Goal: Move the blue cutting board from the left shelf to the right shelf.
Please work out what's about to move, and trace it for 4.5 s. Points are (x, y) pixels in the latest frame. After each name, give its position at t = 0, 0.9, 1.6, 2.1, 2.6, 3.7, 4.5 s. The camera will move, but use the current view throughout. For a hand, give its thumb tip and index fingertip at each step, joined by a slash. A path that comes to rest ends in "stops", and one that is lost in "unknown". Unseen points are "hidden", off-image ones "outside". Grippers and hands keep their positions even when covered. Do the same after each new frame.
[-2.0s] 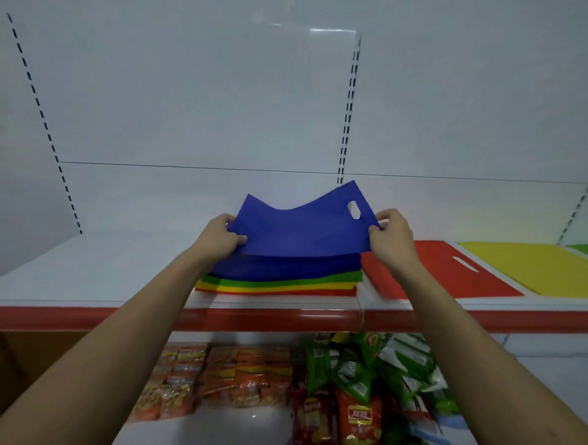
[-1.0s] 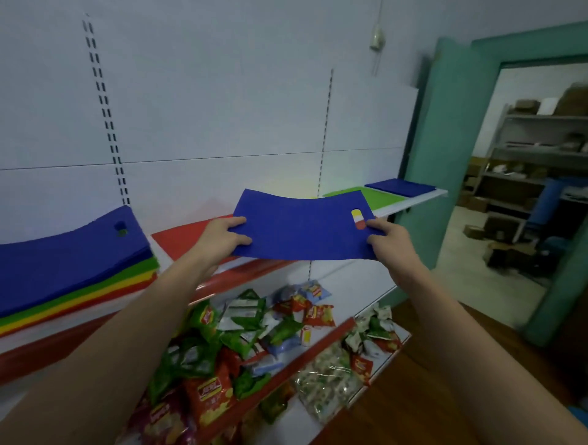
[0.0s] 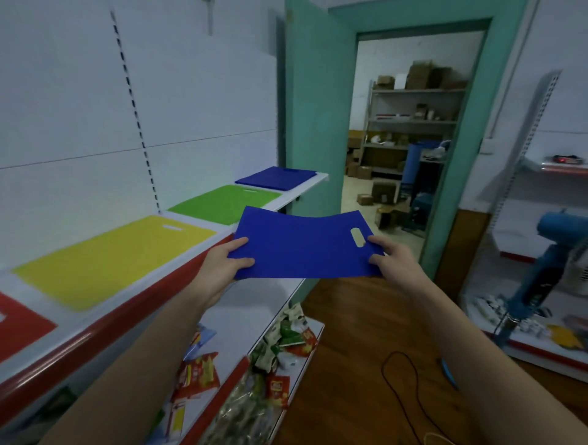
blue cutting board: (307, 246) (356, 199) (332, 169) (309, 162) (304, 166) (319, 161) hidden
left hand: (253, 259)/(246, 238) (323, 209)/(315, 195) (311, 179)/(300, 169) (287, 177)/(273, 171) (284, 181)/(267, 177) (290, 190)/(278, 201) (336, 360)/(349, 400)
right hand: (372, 253)/(371, 234) (400, 207)/(398, 195) (363, 171)/(358, 164) (321, 161)/(314, 157) (309, 167)/(304, 164) (301, 187)/(308, 189) (318, 316)/(320, 307)

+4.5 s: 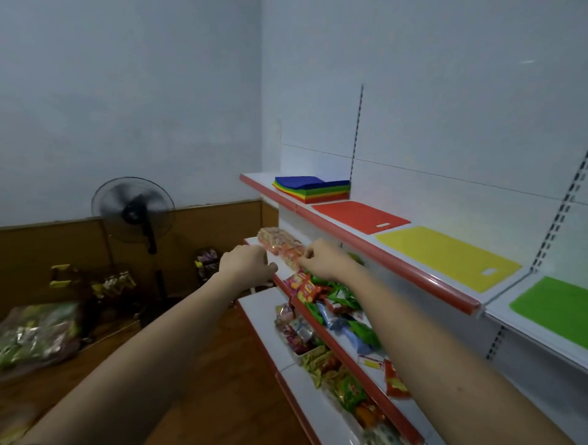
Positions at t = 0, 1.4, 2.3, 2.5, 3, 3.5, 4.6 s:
blue cutting board: (309, 182) (309, 182) (309, 182) (309, 182) (308, 184) (308, 181) (309, 195)
left hand: (276, 263)/(263, 271) (216, 193)/(214, 195) (276, 172)/(279, 171) (286, 175)/(289, 173) (290, 181)/(292, 179) (292, 182)/(291, 180) (299, 191)/(313, 186)
right hand: (299, 260)/(309, 271) (238, 195)/(239, 200) (304, 173)/(305, 171) (315, 177)/(320, 180) (318, 187)/(318, 190) (316, 185)/(318, 185) (291, 205)/(307, 201)

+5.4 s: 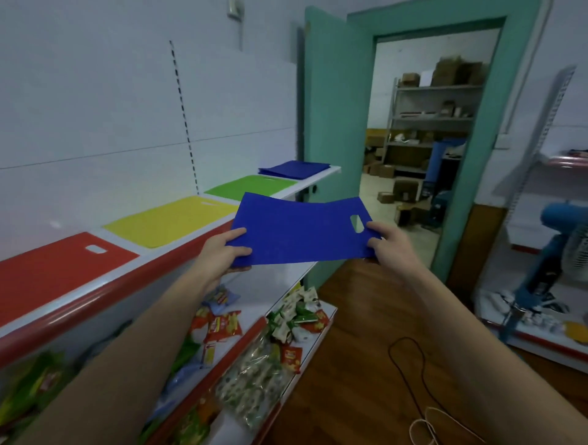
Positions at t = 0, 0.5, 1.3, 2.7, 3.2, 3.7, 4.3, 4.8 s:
blue cutting board: (303, 233) (334, 212) (367, 190) (309, 162) (311, 162) (320, 157) (320, 157) hidden
left hand: (252, 249)/(246, 228) (297, 221)/(293, 208) (339, 200)/(332, 189) (293, 174)/(283, 172) (294, 173)/(282, 171) (292, 172)/(283, 174) (308, 212)/(316, 222) (314, 264)/(317, 281)
right hand: (369, 239)/(369, 222) (386, 221)/(386, 210) (408, 193)/(405, 184) (320, 160)/(314, 159) (318, 163)/(313, 161) (304, 163)/(306, 170) (310, 198)/(315, 196) (306, 248)/(301, 256)

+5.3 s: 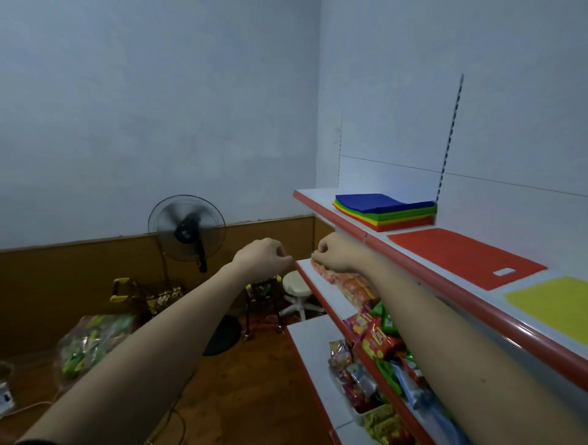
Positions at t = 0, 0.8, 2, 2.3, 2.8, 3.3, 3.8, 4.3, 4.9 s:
blue cutting board: (381, 203) (381, 203) (381, 203) (380, 208) (380, 207) (373, 195) (371, 202) (374, 238) (400, 326)
left hand: (295, 256)/(285, 260) (258, 214)/(256, 217) (341, 192)/(345, 191) (344, 196)/(348, 194) (348, 199)/(349, 197) (346, 187)/(347, 185) (347, 195)/(359, 190) (358, 223)/(378, 215) (390, 291)/(425, 284)
right hand: (312, 254)/(319, 265) (277, 219)/(279, 224) (385, 203)/(391, 204) (388, 208)/(394, 208) (388, 212)/(392, 206) (382, 197)/(382, 189) (363, 205)/(374, 201) (346, 258)/(371, 252) (333, 384)/(375, 402)

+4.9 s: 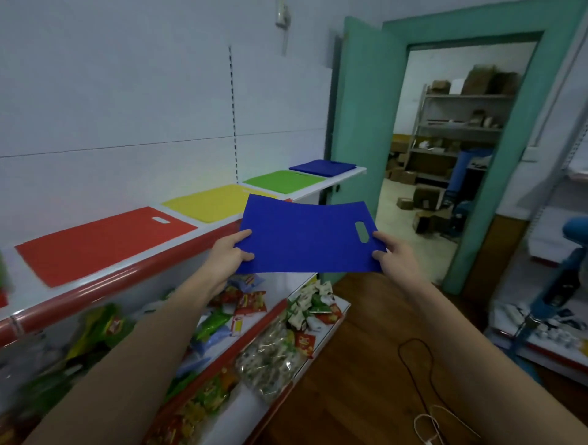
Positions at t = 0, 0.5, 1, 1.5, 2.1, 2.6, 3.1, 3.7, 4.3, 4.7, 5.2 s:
blue cutting board: (309, 237) (355, 214) (381, 200) (392, 180) (366, 159) (340, 160) (339, 162) (349, 158) (349, 158) hidden hidden
left hand: (252, 254)/(249, 229) (311, 222)/(311, 205) (346, 206)/(346, 193) (361, 187)/(359, 176) (345, 167)/(340, 159) (326, 169)/(314, 163) (326, 172)/(315, 171) (326, 170)/(318, 168) (332, 196)/(333, 204) (352, 241)/(355, 251) (302, 314)/(295, 340)
right hand: (377, 250)/(376, 230) (408, 228)/(409, 214) (426, 211)/(426, 201) (431, 187)/(431, 179) (397, 162)/(394, 155) (359, 159)/(353, 155) (350, 162)/(346, 160) (337, 162)/(338, 167) (331, 190)/(333, 192) (342, 222)/(340, 226) (280, 272)/(279, 275)

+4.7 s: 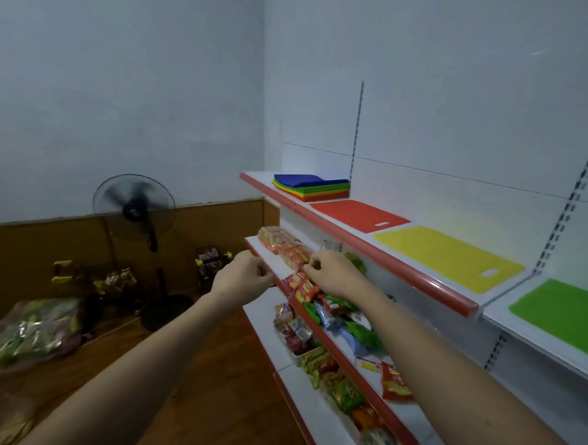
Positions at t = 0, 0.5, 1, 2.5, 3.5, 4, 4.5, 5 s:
blue cutting board: (308, 180) (308, 180) (308, 180) (308, 180) (308, 182) (303, 169) (295, 175) (288, 197)
left hand: (275, 271)/(268, 279) (223, 227)/(217, 230) (219, 192)/(213, 197) (279, 170)/(283, 170) (289, 181)/(289, 180) (284, 169)/(287, 168) (283, 168)/(291, 154) (286, 192)/(297, 190)
right hand: (305, 266)/(316, 280) (254, 224)/(260, 231) (241, 193)/(246, 201) (309, 177)/(310, 175) (313, 186)/(317, 179) (304, 169)/(306, 168) (286, 178)/(293, 176) (253, 210)/(269, 204)

